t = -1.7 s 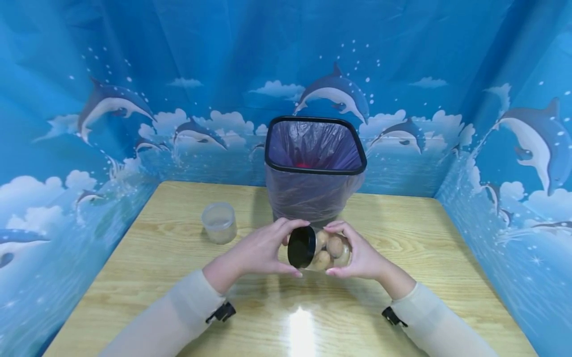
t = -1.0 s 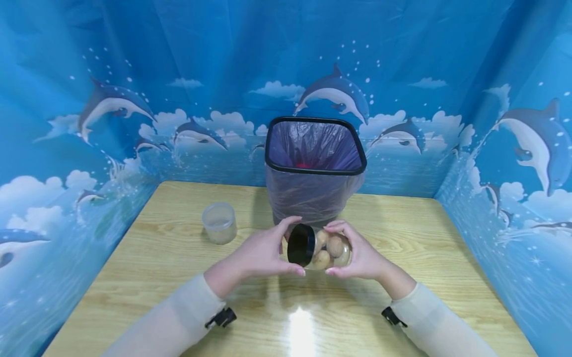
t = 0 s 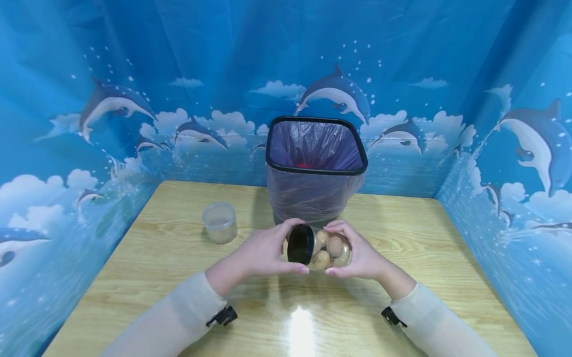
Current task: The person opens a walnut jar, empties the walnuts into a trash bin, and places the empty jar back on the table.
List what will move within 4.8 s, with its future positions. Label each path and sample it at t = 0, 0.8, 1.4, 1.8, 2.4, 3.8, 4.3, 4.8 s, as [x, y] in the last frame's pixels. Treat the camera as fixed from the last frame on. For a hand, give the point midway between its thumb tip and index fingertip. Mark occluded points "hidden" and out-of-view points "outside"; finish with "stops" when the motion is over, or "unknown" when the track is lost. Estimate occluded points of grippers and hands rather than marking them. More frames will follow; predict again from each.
black round jar lid: [300, 245] [300, 247] [299, 245] [298, 243] [295, 243] [276, 245] [267, 249] [264, 256]
left hand: [306, 245] [306, 251] [304, 245] [304, 244] [301, 240] [279, 240] [273, 246] [269, 253]
right hand: [325, 251] [326, 251] [325, 252] [325, 252] [324, 252] [330, 250] [335, 247] [338, 246]

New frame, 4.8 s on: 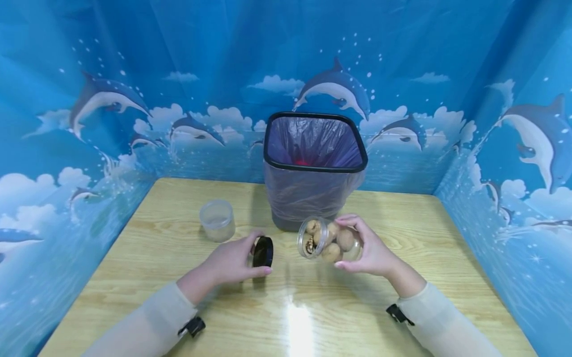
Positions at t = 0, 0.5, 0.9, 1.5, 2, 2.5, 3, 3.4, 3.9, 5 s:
clear plastic jar: [330, 241] [331, 239] [332, 237] [334, 237] [335, 235] [336, 234] [338, 234] [339, 233] [342, 233] [343, 232]
black round jar lid: [263, 255] [259, 260] [259, 264] [254, 260] [256, 263] [256, 265] stops
bunch of walnuts: [329, 241] [330, 239] [331, 237] [333, 237] [334, 235] [335, 234] [337, 234] [338, 233] [341, 233] [343, 232]
left hand: [267, 251] [264, 259] [264, 263] [255, 259] [252, 263] [251, 266] [252, 268] [252, 269] [256, 261] [264, 209]
right hand: [337, 245] [339, 243] [340, 243] [342, 242] [342, 242] [344, 241] [346, 240] [347, 240] [350, 240] [353, 238]

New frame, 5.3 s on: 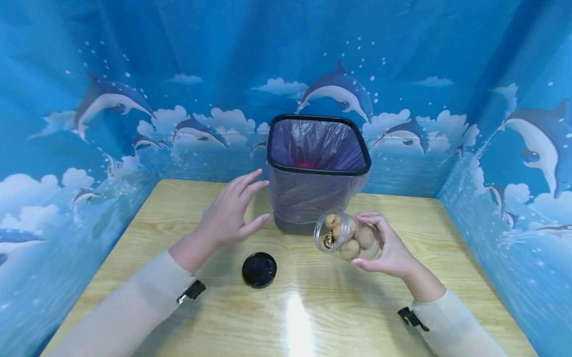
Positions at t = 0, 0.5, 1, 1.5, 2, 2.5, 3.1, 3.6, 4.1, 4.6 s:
clear plastic jar: [348, 235] [347, 234] [348, 233] [349, 233] [353, 230] [367, 214] [386, 187] [388, 166] [385, 151] [385, 144]
bunch of walnuts: [348, 235] [347, 235] [348, 234] [349, 233] [353, 230] [368, 214] [387, 187] [389, 166] [384, 150] [381, 144]
left hand: [267, 198] [277, 171] [284, 153] stops
right hand: [357, 241] [357, 241] [357, 241] [358, 240] [363, 235] [376, 219] [394, 193] [398, 172] [392, 152] [389, 144]

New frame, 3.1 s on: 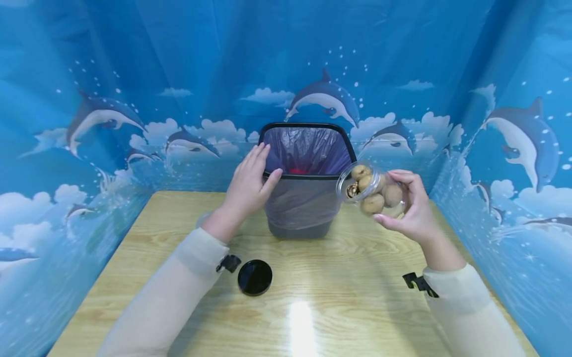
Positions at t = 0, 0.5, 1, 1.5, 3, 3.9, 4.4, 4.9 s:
clear plastic jar: [373, 189] [373, 169] [371, 154] [370, 147] [364, 140] [361, 140] stops
bunch of walnuts: [374, 189] [374, 169] [370, 153] [366, 148] [360, 141] [356, 142] [353, 142] [347, 148]
right hand: [381, 195] [383, 173] [378, 155] [374, 147] [364, 138] [361, 137] stops

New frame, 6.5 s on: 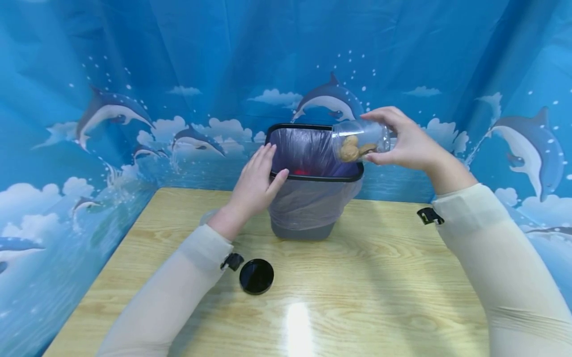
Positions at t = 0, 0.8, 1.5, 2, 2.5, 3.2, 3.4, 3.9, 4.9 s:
clear plastic jar: [363, 140] [362, 142] [361, 135] [356, 146] [354, 147] [353, 150] [354, 150] stops
bunch of walnuts: [352, 150] [325, 172] hidden hidden hidden hidden hidden hidden hidden
right hand: [363, 136] [363, 141] [363, 132] [355, 146] [355, 147] [355, 150] [356, 149] [355, 149] [359, 150]

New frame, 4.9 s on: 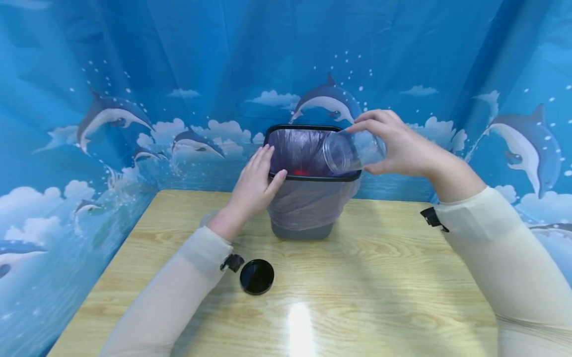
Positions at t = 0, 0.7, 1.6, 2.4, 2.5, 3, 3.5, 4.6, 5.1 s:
clear plastic jar: [355, 149] [365, 153] [375, 175] [359, 208] [357, 211] [345, 227] [335, 240] [331, 253] [330, 255]
right hand: [357, 150] [366, 156] [377, 181] [368, 212] [366, 215] [354, 230] [343, 243] [339, 254] [338, 256]

